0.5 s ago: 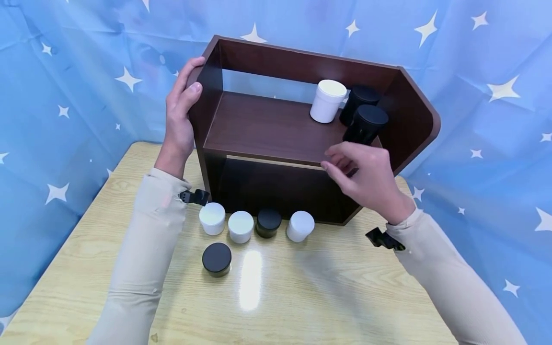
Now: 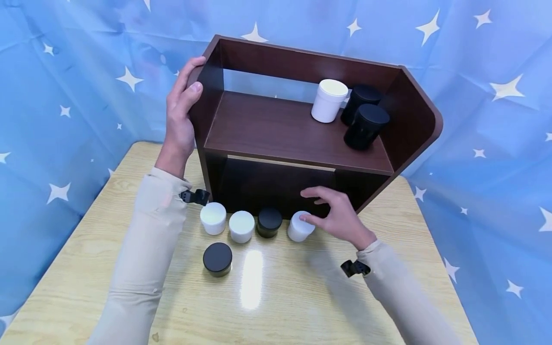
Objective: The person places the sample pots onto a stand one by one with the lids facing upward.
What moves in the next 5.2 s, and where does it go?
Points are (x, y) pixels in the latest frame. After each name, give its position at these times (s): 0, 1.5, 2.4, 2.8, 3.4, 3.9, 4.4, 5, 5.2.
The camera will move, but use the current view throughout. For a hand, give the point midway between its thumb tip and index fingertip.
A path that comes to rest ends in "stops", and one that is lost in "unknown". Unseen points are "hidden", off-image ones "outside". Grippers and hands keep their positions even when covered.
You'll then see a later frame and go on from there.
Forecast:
white lidded sample pot: (300, 226) (301, 226) (301, 227) (302, 228) (304, 224) (306, 220) (309, 215) (315, 203) (318, 198)
right hand: (308, 207) (305, 224) (305, 224) (304, 226) (307, 223) (310, 219) (313, 213) (321, 200) (324, 195)

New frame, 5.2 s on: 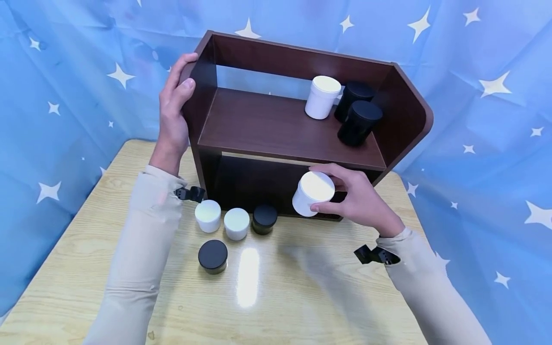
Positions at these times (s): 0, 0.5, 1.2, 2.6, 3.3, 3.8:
white lidded sample pot: (312, 194) (317, 182) (323, 160) (322, 127) (320, 121) (319, 116)
right hand: (318, 191) (323, 177) (329, 154) (332, 114) (330, 109) (330, 104)

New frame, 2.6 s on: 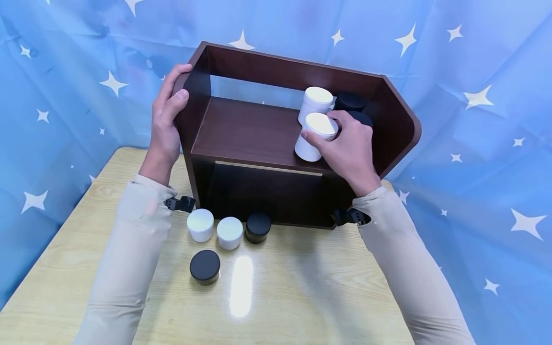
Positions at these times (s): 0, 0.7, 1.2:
white lidded sample pot: (315, 137) (312, 130) (311, 126)

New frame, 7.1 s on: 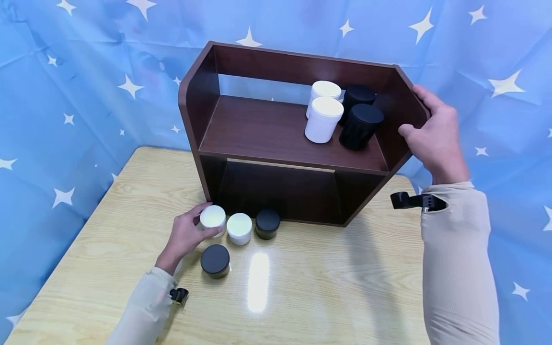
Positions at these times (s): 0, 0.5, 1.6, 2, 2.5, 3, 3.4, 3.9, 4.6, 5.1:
white lidded sample pot: (213, 221) (210, 220) (217, 219) (226, 214) (238, 202) (244, 189) (249, 170) (254, 129) (284, 101) (284, 95)
left hand: (223, 217) (220, 217) (226, 212) (234, 207) (247, 196) (252, 181) (259, 160) (265, 120) (295, 91) (292, 86)

